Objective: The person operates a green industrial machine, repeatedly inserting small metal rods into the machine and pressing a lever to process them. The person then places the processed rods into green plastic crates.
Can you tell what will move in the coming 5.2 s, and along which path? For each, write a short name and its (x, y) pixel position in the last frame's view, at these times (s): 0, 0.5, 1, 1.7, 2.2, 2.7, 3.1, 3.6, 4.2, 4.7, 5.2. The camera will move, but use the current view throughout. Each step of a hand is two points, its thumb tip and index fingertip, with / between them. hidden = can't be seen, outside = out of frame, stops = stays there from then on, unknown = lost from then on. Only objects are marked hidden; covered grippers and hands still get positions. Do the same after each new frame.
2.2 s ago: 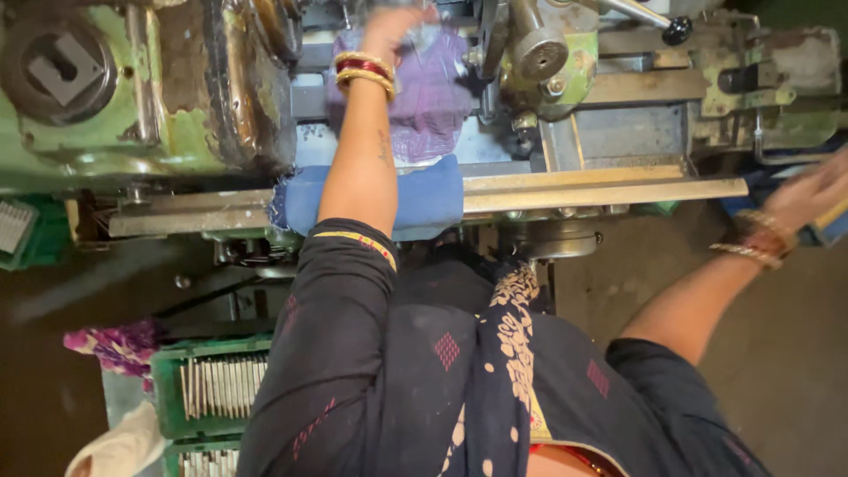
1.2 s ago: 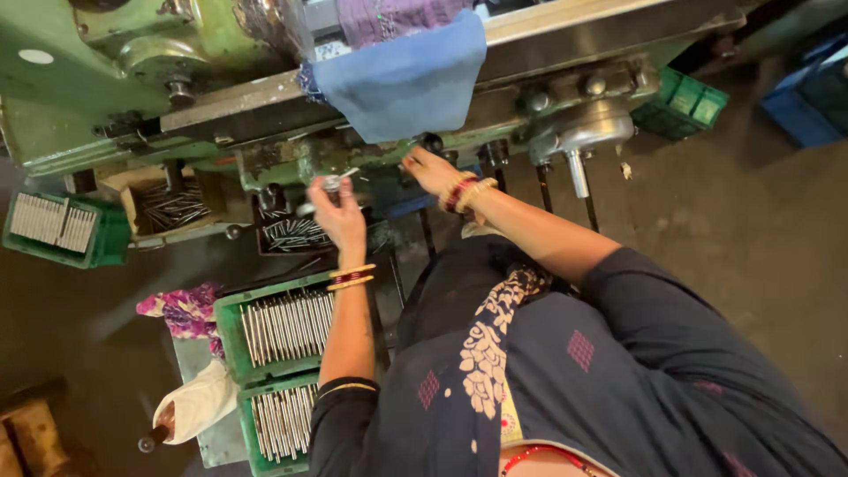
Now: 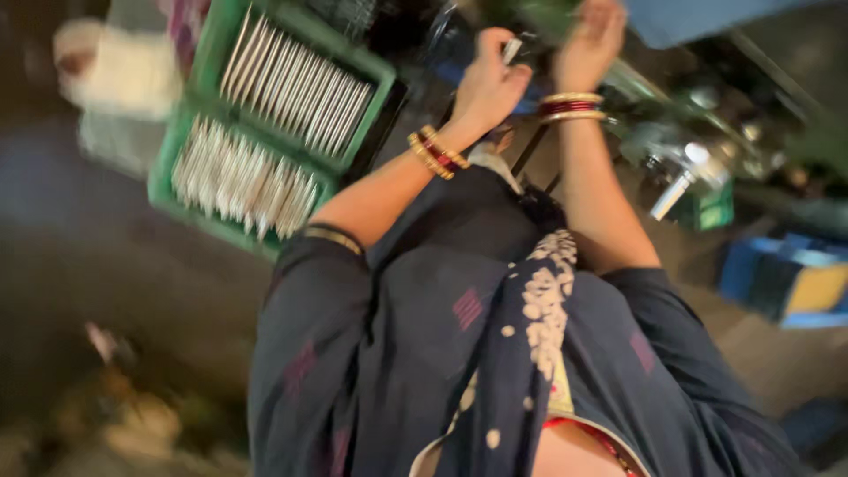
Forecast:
steel rod: hidden hidden hidden hidden (511, 69) (494, 71) (489, 66) (483, 60) (356, 111) (362, 94) (361, 95)
small metal ring clamp: hidden (622, 38) (643, 34) (583, 25) (534, 17) (517, 24) (523, 45) (531, 69) (357, 108) (363, 92) (361, 94)

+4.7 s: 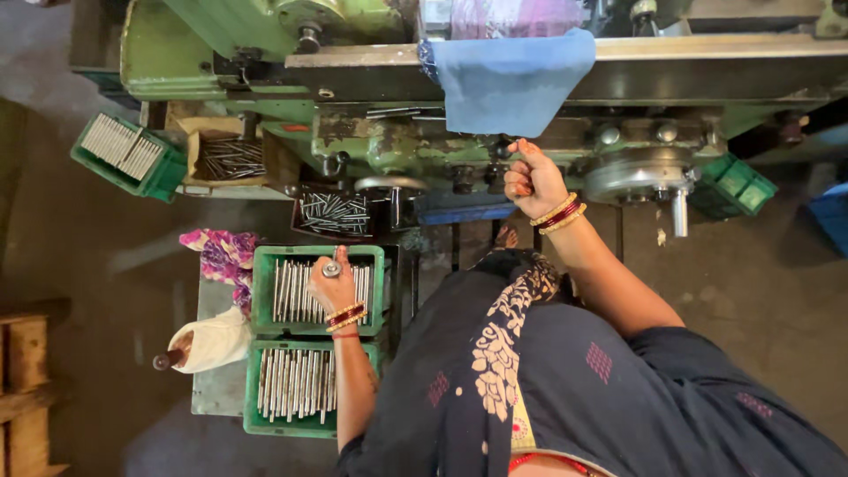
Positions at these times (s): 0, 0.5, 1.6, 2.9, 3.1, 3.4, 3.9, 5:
steel rod: (331, 272) (330, 273) (357, 259) outside outside outside outside outside
small metal ring clamp: (331, 270) (330, 272) (357, 258) outside outside outside outside hidden
left hand: (342, 248)/(337, 276) (342, 249)/(337, 277) (372, 238)/(358, 264) outside outside outside outside outside
right hand: (525, 141)/(518, 152) (533, 147)/(527, 157) (565, 167)/(558, 176) unknown

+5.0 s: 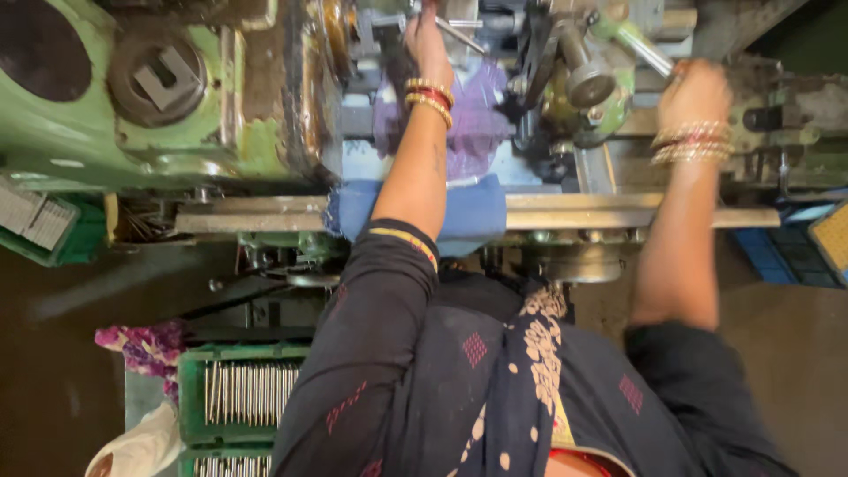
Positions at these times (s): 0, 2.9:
left hand: outside (448, 71)/(422, 66)
right hand: (680, 69)/(682, 66) (675, 234)/(681, 226)

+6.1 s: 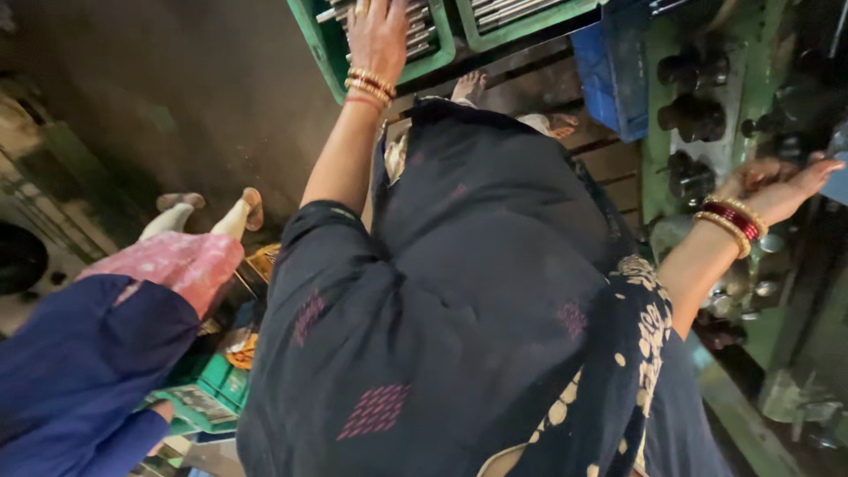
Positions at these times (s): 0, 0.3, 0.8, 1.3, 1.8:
steel rod: hidden hidden (734, 22) (690, 84) (689, 62)
small metal ring clamp: (839, 140) outside (765, 90) (750, 72) (753, 41)
right hand: outside/(834, 139) outside/(834, 132) (792, 94)/(754, 97) (761, 87)/(726, 100) (775, 67)/(768, 71)

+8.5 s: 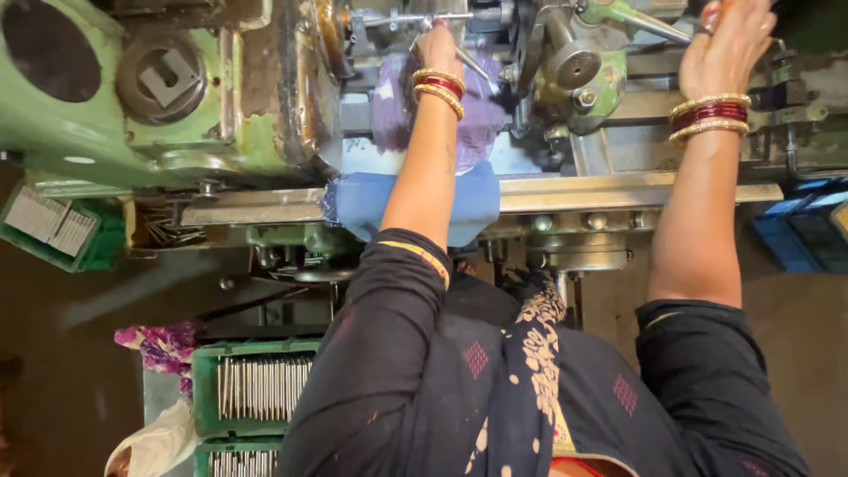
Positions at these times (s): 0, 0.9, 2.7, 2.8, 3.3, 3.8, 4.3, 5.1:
steel rod: (417, 17) hidden hidden hidden hidden (309, 291) (330, 329) hidden
steel rod: (464, 60) hidden (433, 12) (433, 12) (433, 12) hidden hidden hidden
small metal ring clamp: (360, 21) hidden hidden hidden hidden (320, 279) (351, 308) (417, 266)
right hand: (713, 39)/(717, 0) (704, 33)/(697, 24) unknown

